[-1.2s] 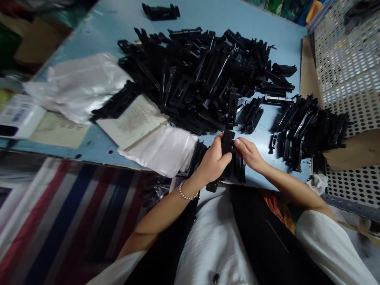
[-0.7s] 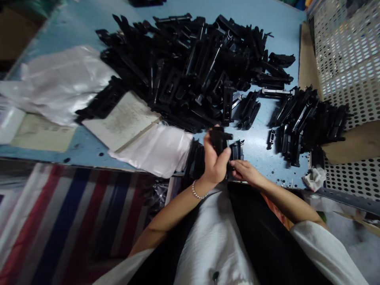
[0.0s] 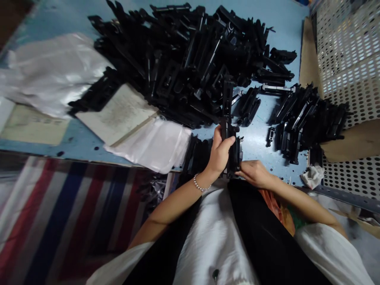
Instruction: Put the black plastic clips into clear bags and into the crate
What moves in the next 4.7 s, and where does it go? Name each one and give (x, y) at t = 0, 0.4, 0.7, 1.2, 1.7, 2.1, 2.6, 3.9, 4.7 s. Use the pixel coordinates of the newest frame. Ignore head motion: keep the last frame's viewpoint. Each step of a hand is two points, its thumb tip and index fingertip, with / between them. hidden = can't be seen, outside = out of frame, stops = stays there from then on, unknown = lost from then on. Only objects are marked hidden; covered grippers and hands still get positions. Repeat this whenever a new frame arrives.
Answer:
black plastic clip: (230, 150) (236, 151) (243, 151) (252, 154) (243, 157) stops
black plastic clip pair: (192, 156) (192, 156) (192, 156) (195, 153) (195, 152) (187, 157) (182, 151) (163, 159) (143, 203)
clear plastic bag: hidden hidden hidden hidden hidden (148, 148) (157, 146) (129, 148) (138, 206)
left hand: (233, 137)/(229, 127) (237, 140)/(235, 134) (248, 143)/(241, 134) (201, 164)/(199, 150) (203, 155)/(198, 144) (179, 156)/(181, 143) (155, 143)/(156, 147) (151, 162)/(138, 148) (148, 205)/(154, 201)
right hand: (236, 172)/(240, 172) (238, 175)/(245, 174) (250, 170)/(250, 158) (248, 162)/(254, 149) (206, 170)/(203, 157) (198, 174)/(201, 157) (198, 155)/(194, 157) (186, 153)/(169, 165) (210, 147)/(203, 146)

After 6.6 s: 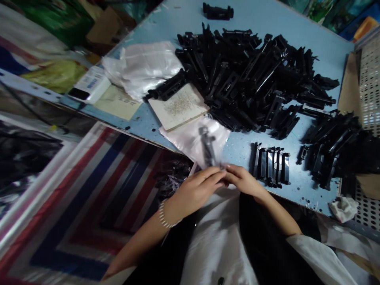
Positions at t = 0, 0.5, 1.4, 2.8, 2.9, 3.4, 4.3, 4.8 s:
black plastic clip pair: (258, 162) (260, 162) (219, 148) (165, 186) (175, 177) hidden hidden hidden
clear plastic bag: hidden (199, 139) (205, 141) (171, 192) (171, 191) hidden hidden hidden
black plastic clip pair: (271, 165) (271, 165) (271, 165) (271, 165) (272, 167) (251, 163) (219, 152) (220, 145)
clear plastic bag: hidden hidden hidden (197, 139) (197, 139) (202, 137) (203, 140) (216, 143)
right hand: (225, 171)/(220, 171) (261, 163)/(266, 163) (222, 157)/(219, 159) (260, 166)/(249, 158) (273, 159)/(262, 152) (264, 155)/(255, 151) (227, 162)/(224, 165) (222, 157)/(223, 162)

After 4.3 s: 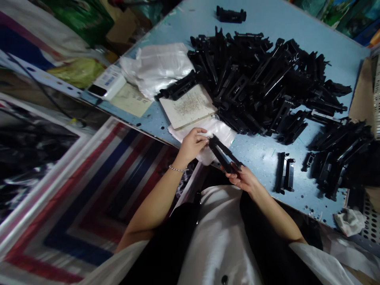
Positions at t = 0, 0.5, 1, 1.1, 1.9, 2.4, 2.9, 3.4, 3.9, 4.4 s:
black plastic clip: (290, 174) (290, 174) (290, 174) (293, 172) (250, 161) (246, 157) (236, 150) (228, 148) (178, 195) hidden
black plastic clip pair: (224, 154) (227, 148) (184, 187) (182, 178) hidden hidden hidden hidden hidden hidden
clear plastic bag: (209, 141) (221, 144) (177, 190) (175, 186) hidden hidden hidden hidden hidden hidden
black plastic clip: (281, 172) (281, 172) (281, 172) (285, 174) (245, 163) (239, 158) (228, 153) (222, 148) (175, 199) hidden
clear plastic bag: hidden hidden (203, 140) (203, 140) (212, 141) (212, 142) (209, 142) (222, 141) (176, 182) hidden
left hand: (208, 142)/(206, 135) (219, 165)/(234, 154) (176, 178)/(184, 175) (178, 174)/(182, 174) (215, 139)/(211, 140) (212, 138)/(210, 139) (198, 135)/(206, 135) (217, 164)/(232, 153) (183, 193)/(188, 180) (208, 176)/(204, 178)
right hand: (232, 165)/(228, 167) (227, 159)/(227, 164) (263, 175)/(259, 168) (282, 174)/(284, 169) (249, 175)/(248, 175) (246, 171)/(245, 172) (236, 162)/(233, 161) (229, 157)/(228, 156) (241, 164)/(237, 155) (270, 128)/(274, 134)

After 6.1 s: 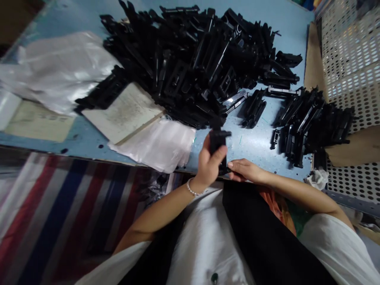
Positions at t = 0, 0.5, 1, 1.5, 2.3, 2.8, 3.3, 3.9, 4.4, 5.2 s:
black plastic clip: (218, 147) (216, 151) (214, 147) (236, 156) (234, 160) stops
black plastic clips: (253, 108) (253, 108) (253, 108) (255, 107) (237, 138) (220, 144) (216, 143) (228, 135) (225, 140) hidden
left hand: (226, 141)/(223, 140) (221, 133)/(223, 135) (219, 135)/(220, 139) (236, 146)/(235, 141) (239, 144)/(235, 124) (222, 135)/(223, 124) (216, 139)/(218, 137) (233, 140)/(225, 120) (229, 151)/(224, 126) unknown
right hand: (228, 164)/(229, 176) (226, 169)/(226, 170) (225, 169)/(227, 173) (247, 120)/(256, 117) (245, 135)/(246, 137) (226, 169)/(234, 163) (225, 144)/(229, 155) (242, 128)/(233, 124) (234, 127)/(235, 140) (228, 125)/(226, 123)

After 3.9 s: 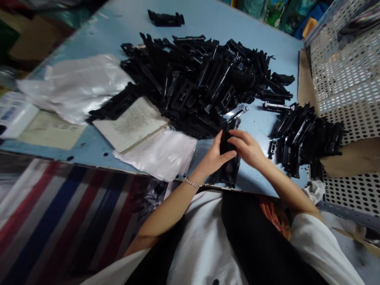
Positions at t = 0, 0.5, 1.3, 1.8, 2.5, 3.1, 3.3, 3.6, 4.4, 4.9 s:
black plastic clip pair: (236, 113) (236, 113) (236, 113) (240, 130) (205, 160) (200, 165) (205, 172) hidden hidden hidden
black plastic clip pair: hidden hidden hidden hidden hidden (209, 125) (211, 124) (211, 134) (201, 158) (194, 165)
left hand: (231, 152)/(224, 132) (227, 162)/(223, 138) unknown
right hand: (239, 140)/(231, 136) (232, 140)/(233, 151) (226, 137)/(225, 135) (238, 141)/(247, 132) (222, 158)/(223, 159) (222, 140)/(225, 136) (219, 130)/(223, 132) (229, 133)/(230, 146) (213, 167)/(215, 163) (237, 159)/(236, 154)

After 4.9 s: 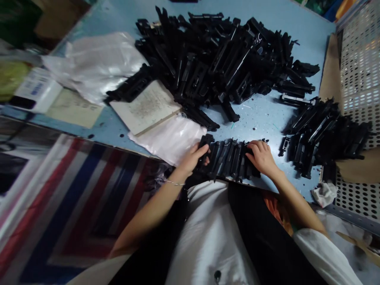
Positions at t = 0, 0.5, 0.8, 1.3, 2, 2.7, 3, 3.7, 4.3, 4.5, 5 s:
black plastic clip pair: (205, 154) (196, 154) (182, 158) (206, 149) (177, 115) (179, 149) (179, 142) hidden hidden hidden hidden
clear plastic bag: hidden (167, 142) (167, 142) (171, 139) (175, 144) (172, 143) (182, 138) (153, 191) hidden hidden hidden
black plastic clip pair: hidden hidden hidden hidden hidden (216, 155) (216, 155) (214, 160) (204, 141) (196, 143) (193, 143)
clear plastic bag: hidden hidden hidden hidden hidden hidden hidden (176, 140) (184, 141) (184, 142) (176, 134)
left hand: (209, 144)/(207, 147) (190, 142)/(200, 138) (172, 146)/(191, 144) (186, 146)/(186, 144) (169, 141)/(177, 140) (166, 146)/(175, 126) (185, 176)/(202, 161) (163, 171)/(167, 172) (176, 135)/(173, 132) (177, 137)/(173, 133) (171, 152)/(182, 135)
right hand: (247, 152)/(247, 147) (212, 168)/(210, 161) (206, 159)/(201, 150) (218, 164)/(216, 146) (187, 135)/(189, 134) (198, 151)/(190, 164) (187, 181)/(189, 159) (225, 149)/(217, 146) (212, 153)/(215, 155) (203, 157)/(206, 157) (200, 155)/(200, 155)

